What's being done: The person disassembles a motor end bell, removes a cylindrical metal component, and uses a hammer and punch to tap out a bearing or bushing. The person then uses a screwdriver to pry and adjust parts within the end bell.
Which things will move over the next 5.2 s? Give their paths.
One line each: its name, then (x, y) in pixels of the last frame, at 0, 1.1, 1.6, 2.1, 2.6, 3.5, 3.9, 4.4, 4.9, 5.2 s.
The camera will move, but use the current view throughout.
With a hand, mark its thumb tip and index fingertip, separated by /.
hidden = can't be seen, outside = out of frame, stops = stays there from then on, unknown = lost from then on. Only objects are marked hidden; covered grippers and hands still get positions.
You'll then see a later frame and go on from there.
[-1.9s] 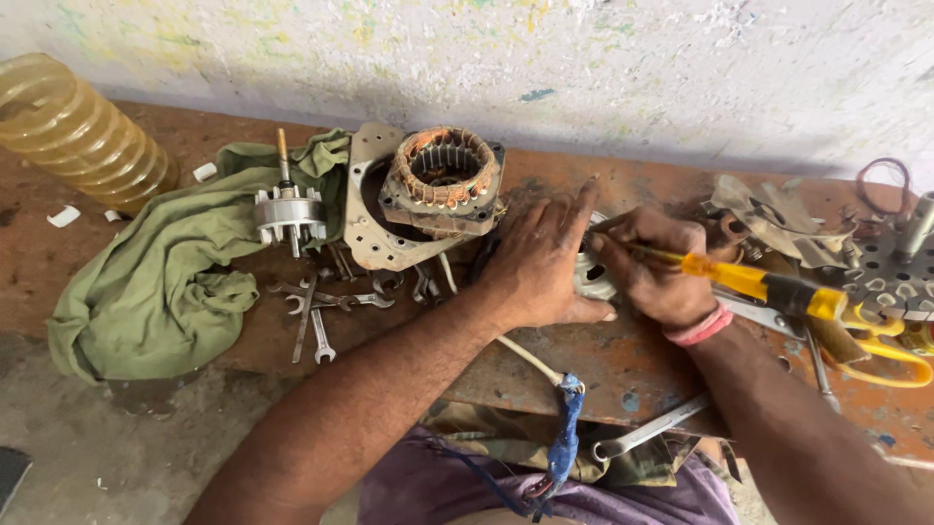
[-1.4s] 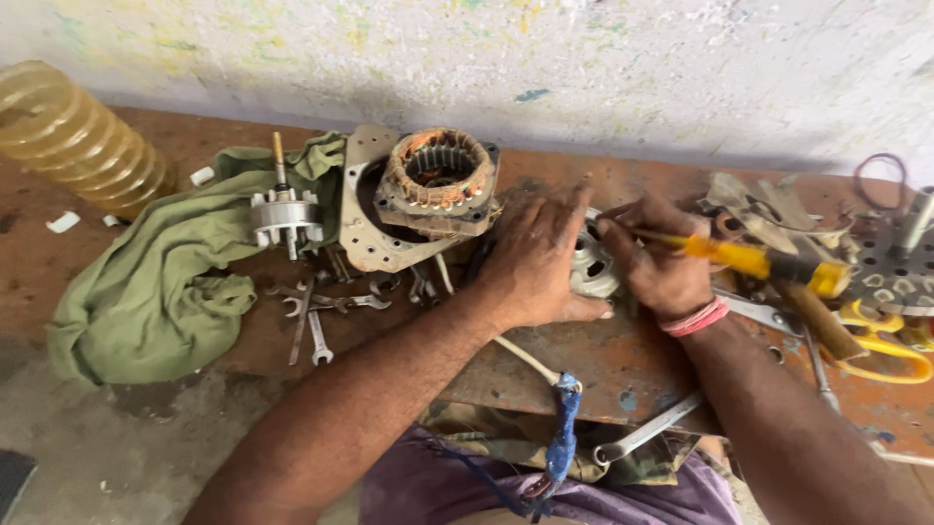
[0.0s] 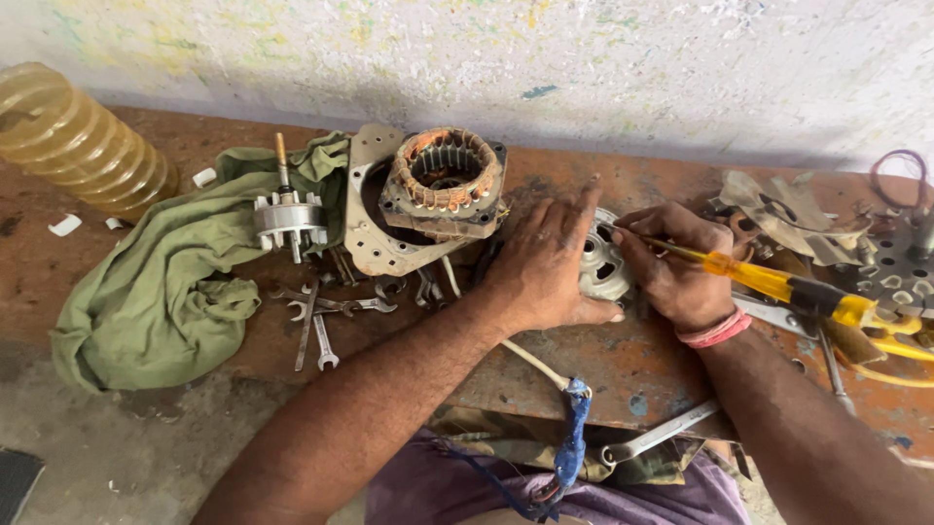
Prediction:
yellow and black screwdriver: (747, 276) (763, 248) (748, 257) (746, 260) (762, 249) outside outside (873, 255) (771, 260) (741, 287)
round silver motor end bell: (590, 260) (592, 260) (592, 262) (588, 260) (598, 256) (613, 257) (613, 257) (613, 257) (601, 255) (601, 249)
long silver offset ring spanner: (664, 430) (664, 430) (664, 430) (664, 430) (664, 430) (642, 380) (665, 228) (705, 280) (690, 272) (690, 272)
left hand: (610, 321)/(587, 184) (610, 318)/(591, 181) (611, 321)/(587, 188) (612, 318)/(589, 186) (617, 317)/(599, 176) (630, 419)/(610, 418) (662, 280)/(661, 214) (718, 334)/(704, 313) (604, 323)/(618, 186) (637, 312)/(583, 196)
right hand: (617, 239)/(628, 240) (615, 225)/(628, 234) (609, 234)/(619, 237) (611, 236)/(623, 239) (626, 227)/(639, 236) (816, 188)/(801, 207) (823, 191)/(811, 197) (712, 211)/(696, 217) (657, 243)/(659, 241) (649, 244)/(656, 242)

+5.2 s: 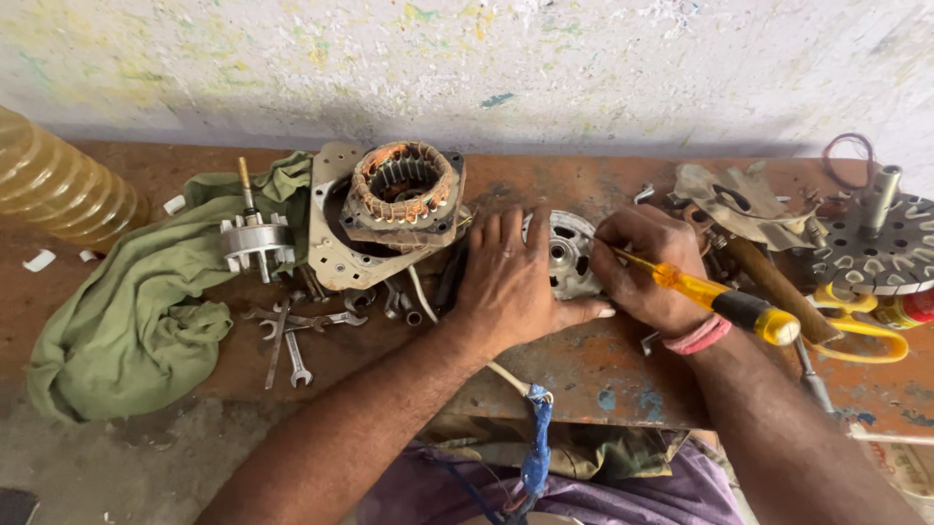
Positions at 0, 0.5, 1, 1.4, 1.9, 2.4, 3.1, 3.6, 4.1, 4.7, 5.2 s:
yellow and black screwdriver: (692, 287) (761, 267) (669, 277) (682, 271) (699, 286) (685, 270) (781, 249) (778, 301) (765, 301) (718, 248) (698, 276)
round silver motor end bell: (558, 258) (561, 256) (557, 259) (556, 258) (560, 261) (559, 261) (562, 258) (580, 224) (571, 259) (565, 268) (562, 266)
left hand: (598, 317)/(538, 207) (600, 318)/(534, 205) (598, 321)/(533, 209) (593, 322)/(532, 208) (594, 322)/(531, 210) (598, 323)/(535, 206) (580, 333)/(546, 195) (554, 265)/(635, 221) (599, 319)/(552, 189) (576, 324)/(569, 189) (584, 327)/(558, 194)
right hand: (602, 250)/(609, 248) (610, 234)/(611, 241) (578, 236)/(587, 235) (578, 230)/(584, 230) (593, 242)/(597, 238) (583, 238)/(588, 237) (633, 212)/(631, 215) (692, 201)/(697, 211) (672, 206)/(680, 205) (603, 241)/(606, 238) (598, 248)/(601, 242)

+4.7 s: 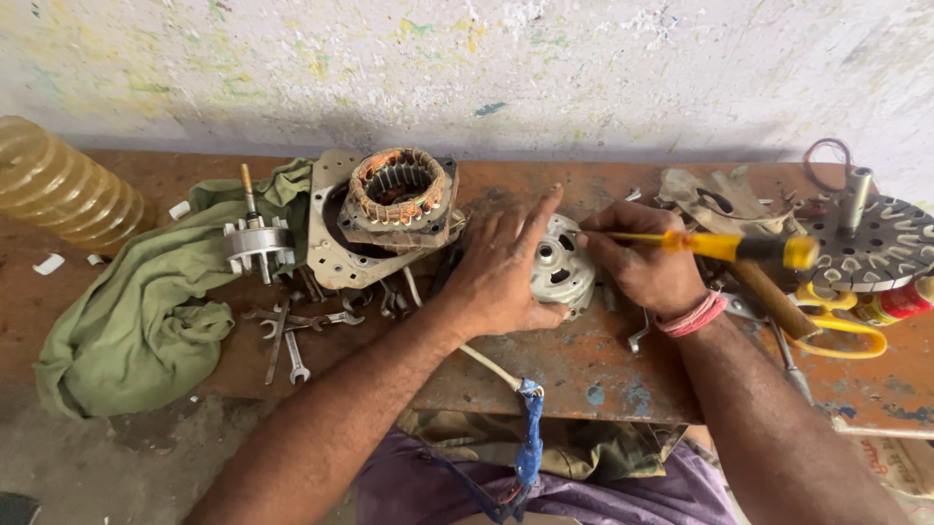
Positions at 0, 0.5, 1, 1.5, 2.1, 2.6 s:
yellow and black screwdriver: (695, 244) (676, 271) (657, 305) (656, 300) (637, 301) (641, 296)
left hand: (562, 320)/(552, 189) (569, 322)/(541, 193) (572, 322)/(536, 192) stops
right hand: (586, 239)/(589, 236) (581, 245)/(584, 239) (569, 252)/(573, 250) stops

